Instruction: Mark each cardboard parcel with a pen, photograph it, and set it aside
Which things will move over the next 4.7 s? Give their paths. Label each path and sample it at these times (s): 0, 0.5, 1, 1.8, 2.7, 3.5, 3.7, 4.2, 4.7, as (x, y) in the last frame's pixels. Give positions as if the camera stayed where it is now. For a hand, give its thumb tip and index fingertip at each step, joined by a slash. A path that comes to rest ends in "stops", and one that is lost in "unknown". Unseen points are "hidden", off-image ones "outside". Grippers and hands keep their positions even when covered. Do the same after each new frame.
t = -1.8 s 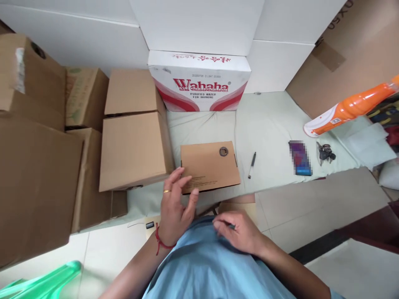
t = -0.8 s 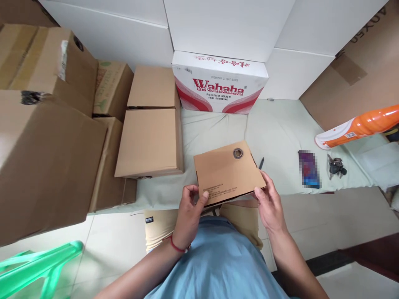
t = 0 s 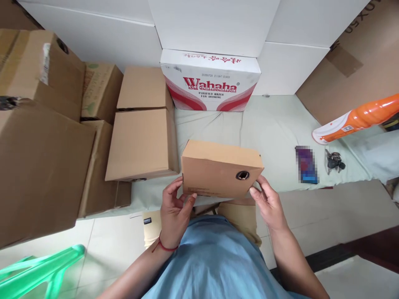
small flat printed cardboard box: (221, 169) (229, 174) (222, 189) (227, 190) (234, 184) (221, 181) (221, 179) (219, 176) (216, 175)
pen with black grip: (255, 165) (255, 165) (255, 165) (255, 165) (255, 165) (257, 168) (259, 169) (255, 164) (241, 165)
left hand: (195, 193)/(183, 183) (194, 203)/(193, 191) (172, 204)/(184, 185) (201, 204)/(198, 189) (183, 202)/(187, 190) (223, 213)/(230, 191) (224, 208)/(236, 189) (232, 202)/(238, 181) (231, 201)/(236, 179)
right hand: (251, 188)/(250, 173) (280, 177)/(254, 181) (256, 199)/(253, 176) (251, 219)/(249, 192) (266, 178)/(251, 169) (263, 168)/(258, 169) (270, 169)/(268, 167) (244, 157)/(242, 157) (237, 158)/(236, 160)

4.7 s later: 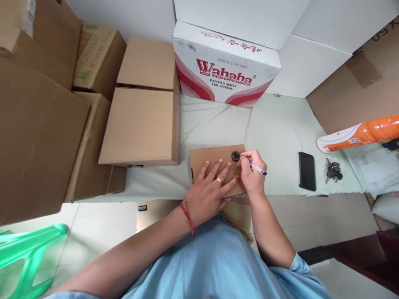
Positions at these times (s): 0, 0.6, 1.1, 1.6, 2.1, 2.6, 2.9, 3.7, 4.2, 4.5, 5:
pen with black grip: (254, 166) (247, 165) (248, 167) (248, 164) (246, 162) (246, 163) (246, 163) (244, 172) (273, 174) (276, 171) (276, 171)
right hand: (243, 156)/(241, 158) (240, 156)/(238, 158) (240, 159)/(238, 162) (243, 156)/(240, 158) (241, 155)/(239, 156) (244, 155)/(242, 157) (245, 156)/(244, 158) (246, 161)/(244, 166) (269, 168)/(269, 163) (293, 175)/(315, 168) (295, 172)/(315, 176)

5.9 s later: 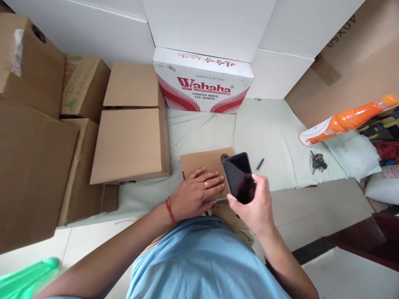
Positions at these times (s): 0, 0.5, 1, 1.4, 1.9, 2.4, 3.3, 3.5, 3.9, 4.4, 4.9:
small flat printed cardboard box: (209, 173) (209, 173) (209, 173) (209, 173) (209, 173) (205, 181) (284, 124) (284, 111) stops
black smartphone: (240, 178) (230, 170) (235, 170) (294, 179) (279, 174) stops
plain cardboard box with torn corner hole: (131, 145) (131, 145) (131, 145) (131, 145) (131, 145) (131, 145) (131, 145) (131, 145) (131, 145) (131, 145) (149, 141)
left hand: (217, 200)/(226, 189) (217, 200)/(222, 189) (216, 201)/(224, 187) (218, 200)/(224, 188) (216, 204)/(221, 192) (187, 197)/(187, 187) (190, 192)/(194, 195) (191, 193)/(195, 195) (157, 194)/(159, 190) (140, 196)/(123, 188) (147, 191)/(131, 175)
right hand: (240, 192)/(258, 178) (220, 183)/(238, 168) (226, 181)/(245, 166) (282, 180)/(301, 181) (258, 169)/(260, 165) (228, 178)/(233, 168) (300, 125)/(298, 131) (305, 118)/(302, 123) (261, 168)/(266, 171) (167, 152)/(175, 141) (178, 159)/(181, 153)

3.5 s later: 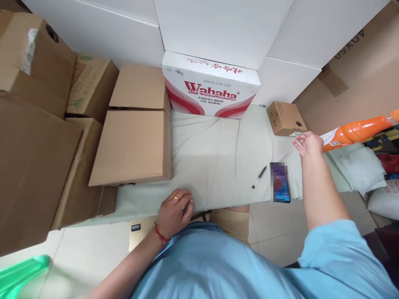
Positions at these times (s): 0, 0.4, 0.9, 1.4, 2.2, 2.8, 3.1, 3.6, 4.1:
plain cardboard box with torn corner hole: (132, 147) (132, 147) (132, 147) (151, 142) (198, 164) (214, 159) (205, 174) (211, 167) (220, 169)
left hand: (190, 197)/(194, 200) (156, 198)/(158, 195) (138, 199)/(121, 189) (145, 194)/(130, 176) (177, 196)/(175, 179) (205, 217)/(219, 197) (219, 231)/(240, 217) (167, 181)/(167, 169) (188, 211)/(187, 184)
right hand: (309, 127)/(306, 132) (263, 176)/(268, 179) (169, 154)/(177, 144) (179, 163)/(183, 156) (224, 193)/(221, 191) (235, 179)/(228, 174) (237, 181)/(228, 180) (246, 176)/(237, 171) (250, 177)/(246, 170)

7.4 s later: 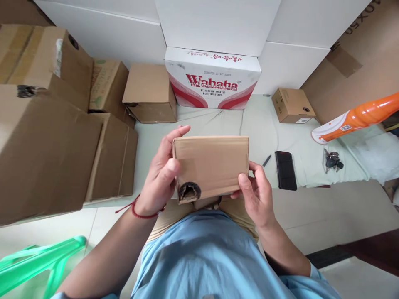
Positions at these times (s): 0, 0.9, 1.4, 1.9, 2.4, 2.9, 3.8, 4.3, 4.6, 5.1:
pen with black grip: (266, 161) (260, 158) (230, 127) (198, 130) (200, 133) (205, 132) (214, 135) (294, 128) (259, 163) (254, 162)
plain cardboard box with torn corner hole: (211, 168) (207, 144) (205, 144) (201, 142) (201, 143) (202, 142) (202, 142) (204, 142) (203, 155) (219, 158)
left hand: (178, 155)/(188, 131) (184, 125)/(188, 127) (186, 125)/(189, 124) (187, 127)/(188, 129) (185, 127)/(188, 129) (185, 128)/(189, 128) (185, 129)/(189, 127) (182, 130)/(185, 128) (179, 132)/(192, 132) (166, 172)/(183, 167)
right hand: (239, 175)/(238, 166) (268, 161)/(268, 159) (202, 139)/(203, 137) (181, 146)/(187, 153) (180, 149)/(186, 155) (188, 142)/(194, 150) (195, 147)/(204, 154) (279, 115)/(270, 111) (256, 163)/(254, 154) (263, 149)/(243, 143)

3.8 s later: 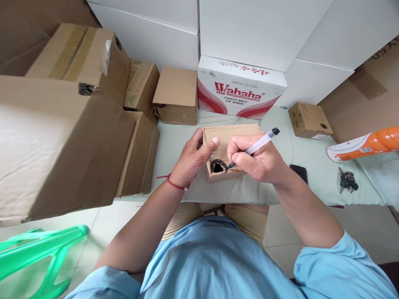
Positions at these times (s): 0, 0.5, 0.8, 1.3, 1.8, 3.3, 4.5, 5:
pen with black grip: (254, 148) (335, 151) (274, 175) (272, 174) stops
black smartphone: (299, 174) (299, 174) (299, 174) (299, 174) (299, 174) (305, 187) (356, 193) (292, 187)
plain cardboard box with torn corner hole: (232, 151) (234, 152) (232, 164) (243, 167) (261, 126) (261, 136) (264, 134) (257, 138)
left hand: (220, 137)/(218, 135) (218, 139)/(215, 135) (217, 141)/(220, 139) (192, 176)/(202, 171) (249, 148)/(239, 119) (254, 153)/(242, 148) (252, 150)/(242, 148) (241, 163)/(235, 161)
right hand: (234, 158)/(243, 166) (324, 137)/(308, 130) (271, 174)/(270, 165) (291, 165)/(267, 154) (265, 158)/(267, 149) (290, 189)/(305, 187) (267, 180)/(305, 172) (276, 191)/(293, 185)

